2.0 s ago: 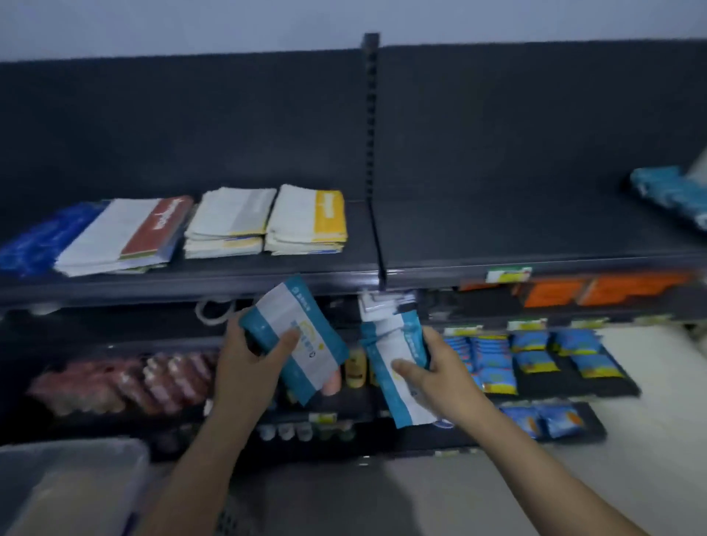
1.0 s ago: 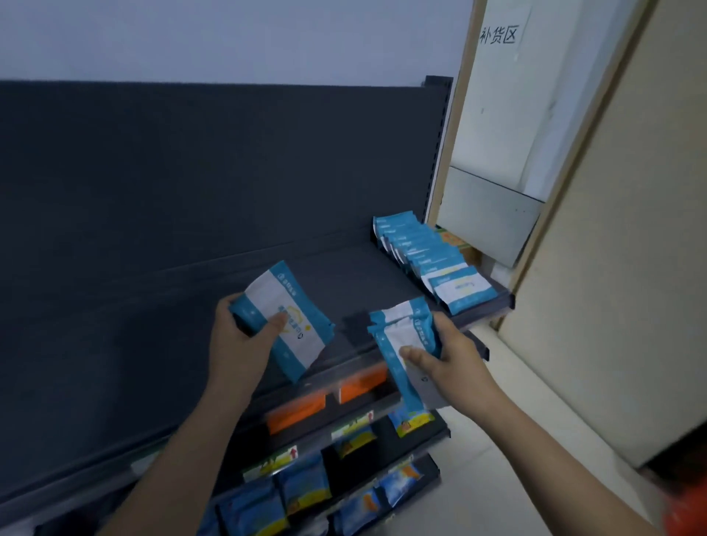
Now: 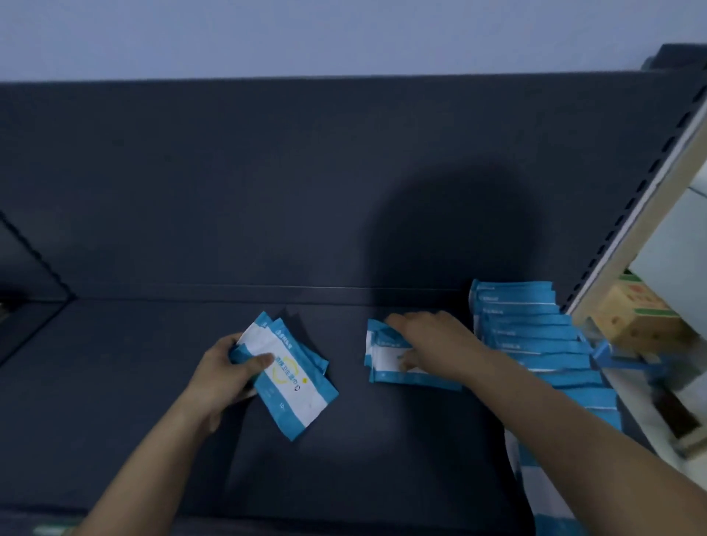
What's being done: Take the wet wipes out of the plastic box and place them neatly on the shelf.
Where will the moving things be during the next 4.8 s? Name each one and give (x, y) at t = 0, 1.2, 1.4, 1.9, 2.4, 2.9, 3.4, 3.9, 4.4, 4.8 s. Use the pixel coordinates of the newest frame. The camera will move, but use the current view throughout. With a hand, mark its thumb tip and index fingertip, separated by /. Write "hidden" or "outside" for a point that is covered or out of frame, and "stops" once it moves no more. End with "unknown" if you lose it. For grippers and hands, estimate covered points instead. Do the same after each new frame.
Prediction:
bunch of teal and white wet wipe packs: (284, 372) (398, 348) (408, 345) (420, 341) (426, 345) (437, 348) (425, 363) hidden hidden hidden
bunch of teal and white wet wipe packs: (407, 356) (424, 295) (424, 295) (424, 295) (424, 295) (424, 295) (424, 295) hidden hidden hidden
left hand: (271, 354)/(261, 338) (388, 346)/(375, 328) (398, 360)/(379, 320) (403, 351)/(397, 323) (407, 372)/(405, 312) (422, 369)/(397, 311) (208, 451)/(206, 399) unknown
right hand: (396, 356)/(385, 322) (410, 360)/(415, 317) (423, 348)/(416, 315) (435, 343)/(425, 305) (428, 340)/(424, 296) (431, 351)/(427, 306) (300, 388)/(285, 354) unknown

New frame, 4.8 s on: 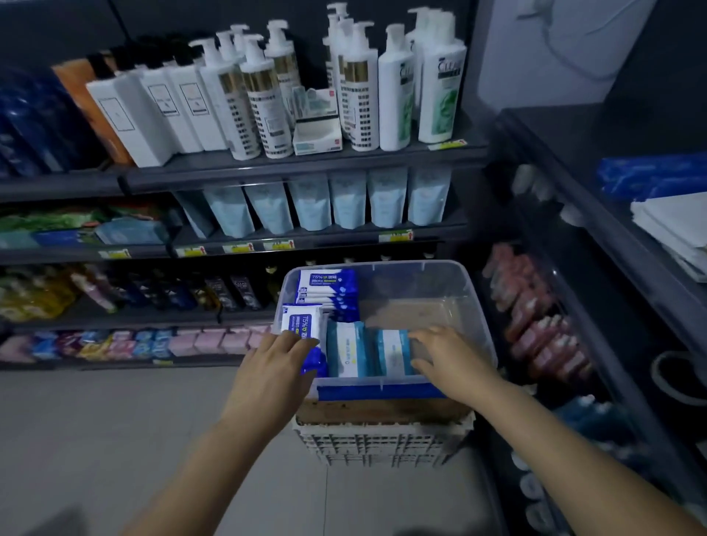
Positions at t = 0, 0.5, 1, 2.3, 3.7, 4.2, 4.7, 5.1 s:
teal and white wet wipe pack: (393, 353) (393, 353) (388, 362) (309, 285) (330, 280) (386, 249) (532, 384) hidden
bunch of teal and white wet wipe packs: (348, 349) (348, 349) (348, 349) (347, 345) (382, 313) (447, 285) outside hidden
left hand: (306, 393)/(309, 355) (338, 333)/(351, 306) (354, 335)/(371, 315) (310, 284)/(300, 271) (331, 278)/(323, 266) (382, 249)/(381, 239) (535, 377)/(536, 357) outside
right hand: (411, 355)/(405, 325) (402, 335)/(408, 317) (382, 355)/(397, 341) (340, 344)/(356, 339) (380, 309)/(386, 302) (450, 280)/(457, 269) outside unknown

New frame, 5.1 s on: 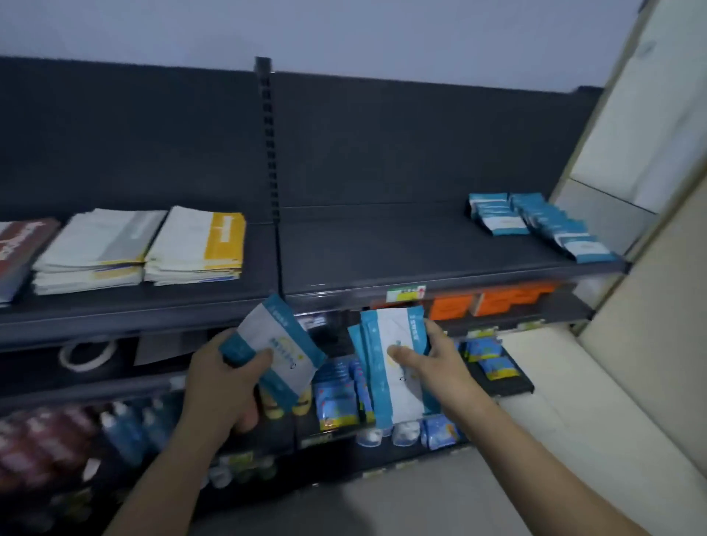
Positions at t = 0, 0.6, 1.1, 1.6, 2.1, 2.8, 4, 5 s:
teal and white wet wipe pack: (275, 349) (462, 249) (448, 212) (446, 210) (463, 213) (521, 235) (525, 246) (525, 245)
bunch of teal and white wet wipe packs: (394, 366) (588, 282) (531, 223) (513, 219) (522, 227) (527, 212) stops
left hand: (267, 350)/(255, 332) (465, 244)/(456, 241) (445, 211)/(438, 200) (446, 210)/(439, 201) (466, 215)/(458, 208) (522, 235)/(515, 223) (509, 245)/(498, 229) (527, 241)/(497, 217)
right hand: (390, 347)/(395, 326) (576, 274)/(583, 260) (526, 227)/(522, 205) (510, 221)/(492, 206) (513, 228)/(498, 206) (539, 225)/(528, 212) (524, 242)/(512, 220) (526, 193)/(527, 189)

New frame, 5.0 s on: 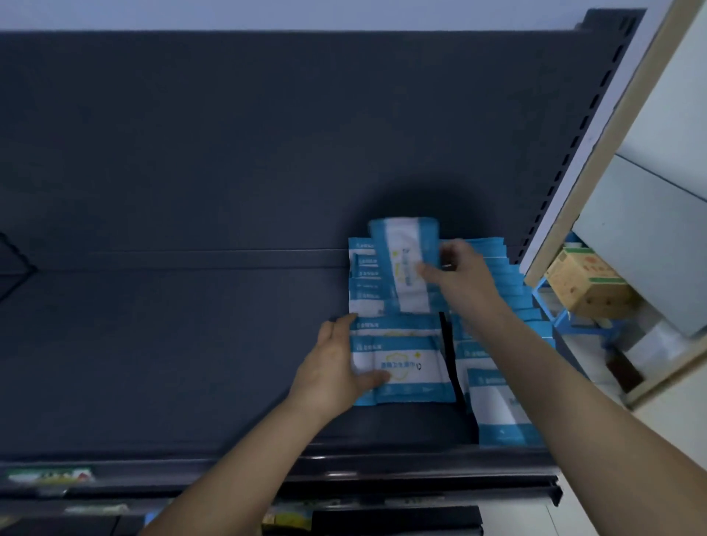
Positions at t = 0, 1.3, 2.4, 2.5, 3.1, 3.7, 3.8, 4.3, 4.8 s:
teal and white wet wipe pack: (402, 368) (393, 328) hidden hidden hidden hidden hidden hidden hidden
left hand: (392, 370)/(356, 303) (390, 393)/(384, 323) unknown
right hand: (415, 262)/(426, 252) (414, 379)/(401, 329) outside unknown

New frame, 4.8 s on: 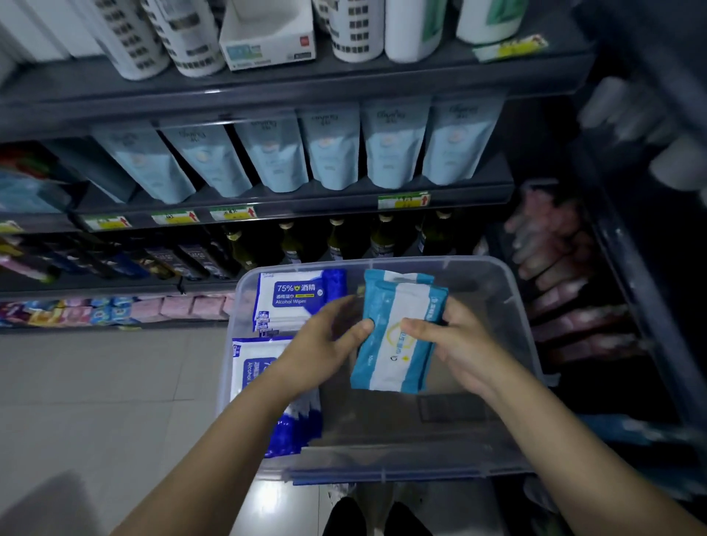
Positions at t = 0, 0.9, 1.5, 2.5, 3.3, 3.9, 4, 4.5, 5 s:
bunch of teal and white wet wipe packs: (398, 332) (529, 394) hidden hidden hidden hidden hidden hidden hidden
left hand: (370, 323)/(364, 296) (524, 370)/(530, 357) unknown
right hand: (401, 326)/(403, 300) (587, 384)/(578, 365) unknown

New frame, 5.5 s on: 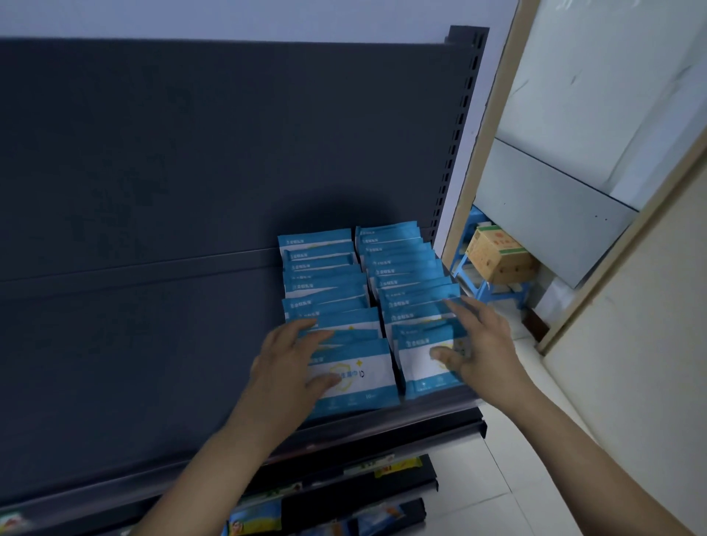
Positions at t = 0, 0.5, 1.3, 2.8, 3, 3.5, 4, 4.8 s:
bunch of teal and white wet wipe packs: (321, 272) (321, 272) (321, 272) (307, 266) stops
bunch of teal and white wet wipe packs: (317, 245) (317, 245) (317, 245) (317, 245) (302, 250) (295, 246) stops
bunch of teal and white wet wipe packs: (325, 297) (325, 297) (325, 297) (312, 293) stops
bunch of teal and white wet wipe packs: (348, 374) (348, 373) (335, 377) (326, 374) (326, 374) (326, 374) (320, 377) (332, 371)
left hand: (341, 370)/(334, 322) (344, 396)/(335, 323) (319, 365)/(298, 313) (300, 294)/(294, 274) (300, 294)/(293, 271) (295, 292)/(278, 266) (304, 386)/(279, 313) (331, 357)/(319, 312)
right hand: (429, 351)/(438, 300) (423, 360)/(422, 311) (321, 353)/(347, 311) (309, 253)/(344, 244) (307, 248)/(344, 240) (321, 249)/(351, 237) (327, 368)/(350, 305) (434, 331)/(436, 295)

